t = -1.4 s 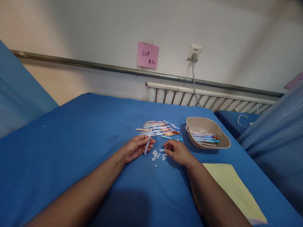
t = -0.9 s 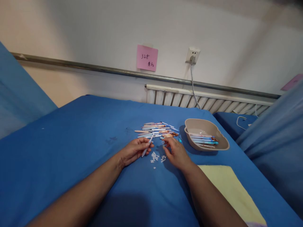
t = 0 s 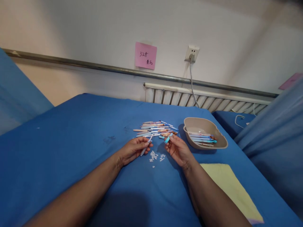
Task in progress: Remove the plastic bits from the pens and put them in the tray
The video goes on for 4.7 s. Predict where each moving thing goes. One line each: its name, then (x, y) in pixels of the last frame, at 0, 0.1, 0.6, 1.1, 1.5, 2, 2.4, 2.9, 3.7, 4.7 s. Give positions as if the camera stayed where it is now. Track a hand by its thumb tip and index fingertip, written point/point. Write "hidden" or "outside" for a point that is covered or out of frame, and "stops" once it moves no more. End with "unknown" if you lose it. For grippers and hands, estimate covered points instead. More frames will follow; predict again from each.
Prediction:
pale blue pen barrel with refill: (146, 146) (146, 146) (147, 146) (153, 147) (151, 150) (151, 148) (152, 145) (152, 146) (148, 143) (144, 149)
turquoise pen section: (168, 139) (168, 139) (166, 137) (171, 141) (165, 147) (164, 147) (166, 145) (165, 146) (155, 138) (149, 133)
left hand: (150, 145)/(149, 142) (150, 145)/(149, 143) (151, 145)/(150, 144) (154, 149)/(154, 149) (155, 152)/(155, 151) (154, 147)/(154, 145) (153, 144)/(151, 144) (153, 146)/(150, 148) (152, 145)/(151, 147) (148, 143)/(149, 143)
right hand: (170, 138)/(168, 136) (171, 137)/(169, 136) (168, 138)/(165, 135) (166, 140)/(167, 142) (159, 149)/(159, 148) (158, 149)/(158, 148) (160, 147)/(160, 146) (160, 147)/(160, 146) (171, 139)/(169, 140) (173, 145)/(172, 143)

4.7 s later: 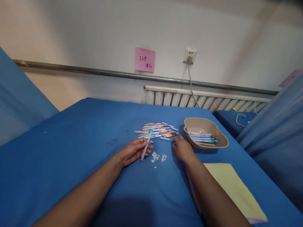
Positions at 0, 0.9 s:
turquoise pen section: (150, 134) (156, 140)
right hand: (175, 146)/(173, 143) (170, 138)/(172, 139)

